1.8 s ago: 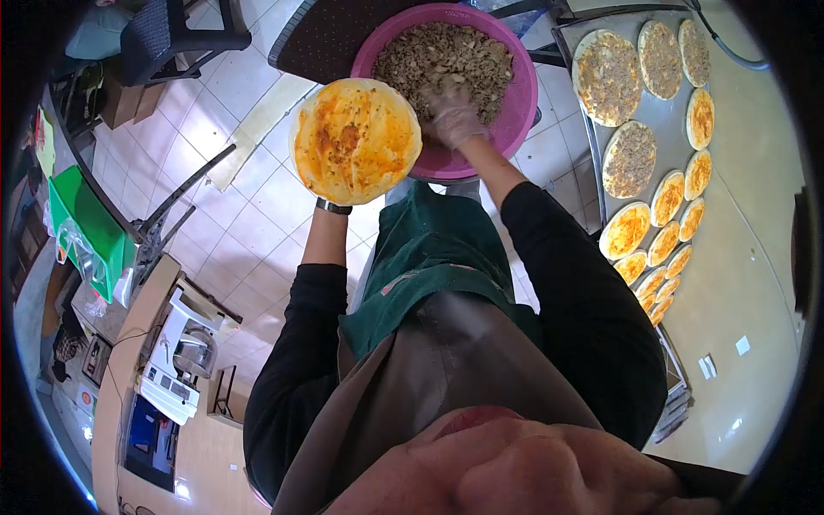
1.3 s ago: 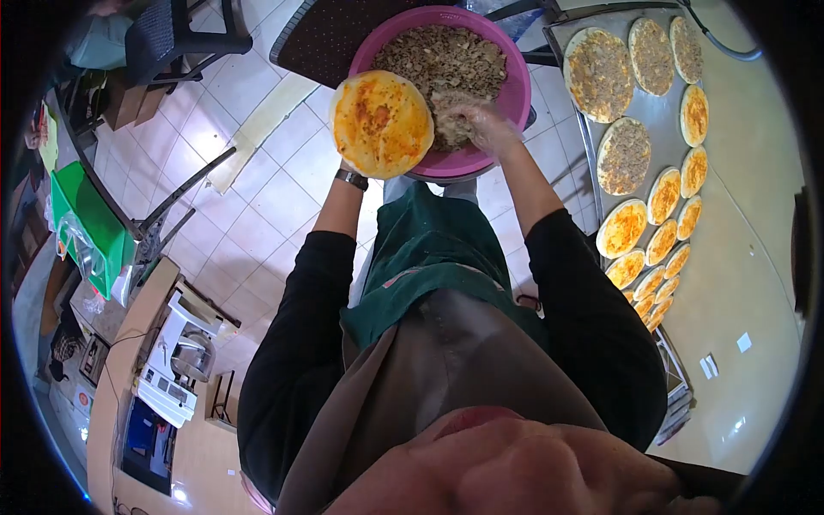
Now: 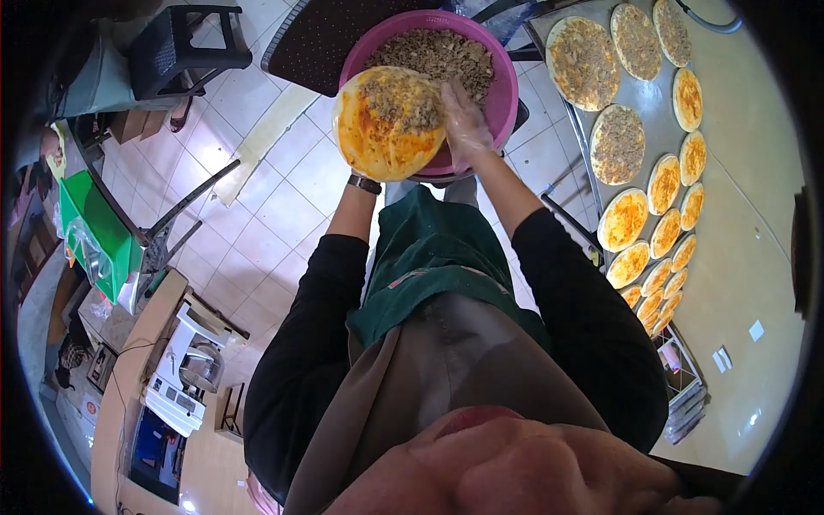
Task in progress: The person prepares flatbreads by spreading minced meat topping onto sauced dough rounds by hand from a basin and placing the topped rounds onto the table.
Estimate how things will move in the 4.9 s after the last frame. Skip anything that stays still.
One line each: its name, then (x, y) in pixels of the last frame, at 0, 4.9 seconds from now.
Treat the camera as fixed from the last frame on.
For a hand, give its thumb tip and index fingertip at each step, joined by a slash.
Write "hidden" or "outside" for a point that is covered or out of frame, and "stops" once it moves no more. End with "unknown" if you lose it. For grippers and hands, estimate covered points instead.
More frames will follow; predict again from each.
right hand: (432, 93)/(441, 71) (457, 95)/(435, 95)

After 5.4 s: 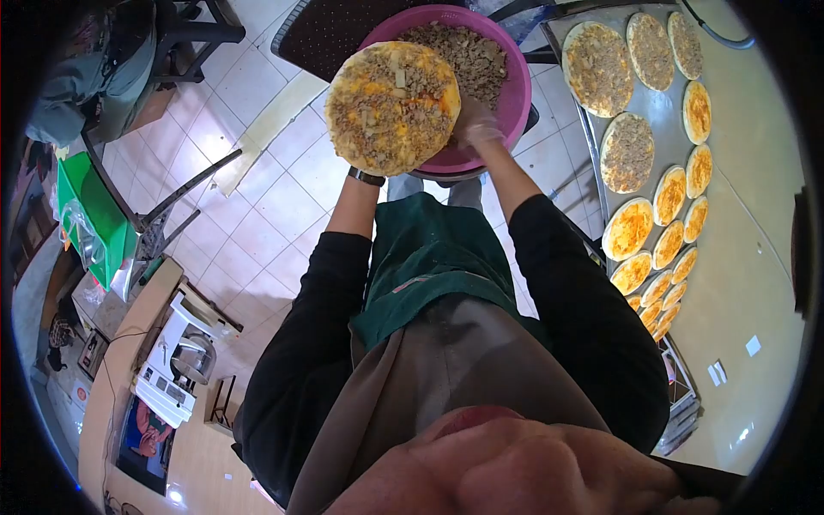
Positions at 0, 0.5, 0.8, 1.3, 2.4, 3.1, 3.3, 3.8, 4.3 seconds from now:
right hand: (440, 115)/(443, 97) (441, 131)/(432, 120) (449, 104)/(442, 84) (425, 99)/(422, 88) (413, 141)/(419, 92) (427, 71)/(436, 51) (457, 85)/(457, 74) (461, 132)/(461, 123) (428, 100)/(427, 93)

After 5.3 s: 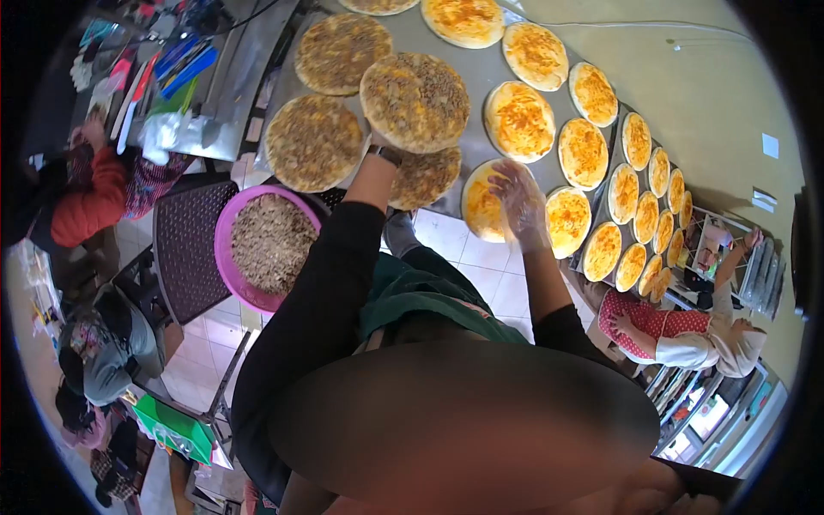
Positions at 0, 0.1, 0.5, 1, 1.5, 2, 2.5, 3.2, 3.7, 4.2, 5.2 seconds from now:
round sauced flatbread: (462, 17) (462, 17) (462, 17) (462, 17) (466, 16) (476, 18) (342, 92) hidden hidden hidden (260, 297)
right hand: (523, 172)/(505, 160) (532, 175)/(514, 165) (528, 161)/(512, 157) (519, 149)/(501, 146) (539, 162)/(521, 158) (532, 169)/(518, 164) (416, 200)/(405, 198) (290, 274)/(281, 263) (269, 268)/(268, 253) (253, 295)/(254, 278) (263, 299)/(249, 280)

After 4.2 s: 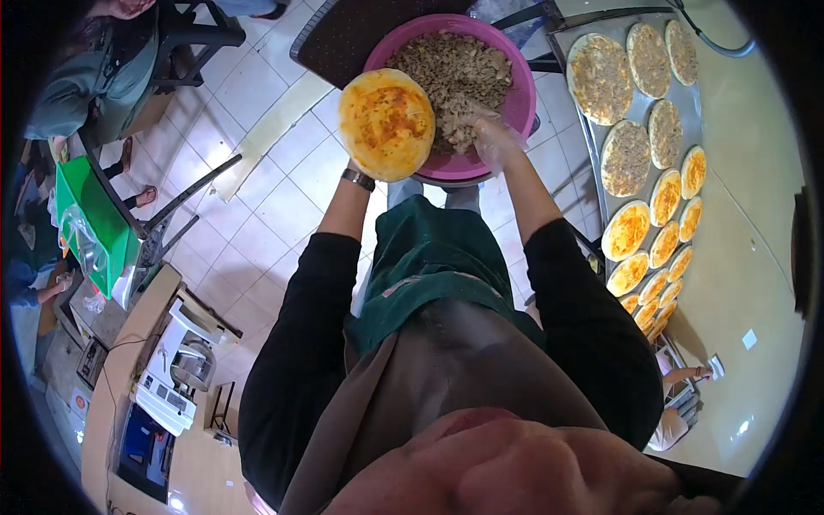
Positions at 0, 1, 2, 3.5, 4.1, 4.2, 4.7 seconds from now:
round sauced flatbread: hidden (419, 124) (419, 128) (407, 119) (432, 118) (447, 125) (394, 127)
right hand: (454, 117)/(450, 103) (455, 132)/(464, 100) (475, 94)/(459, 84) (443, 134)/(444, 99) (505, 99)/(465, 98) (523, 91)/(476, 86) (436, 130)/(438, 114)

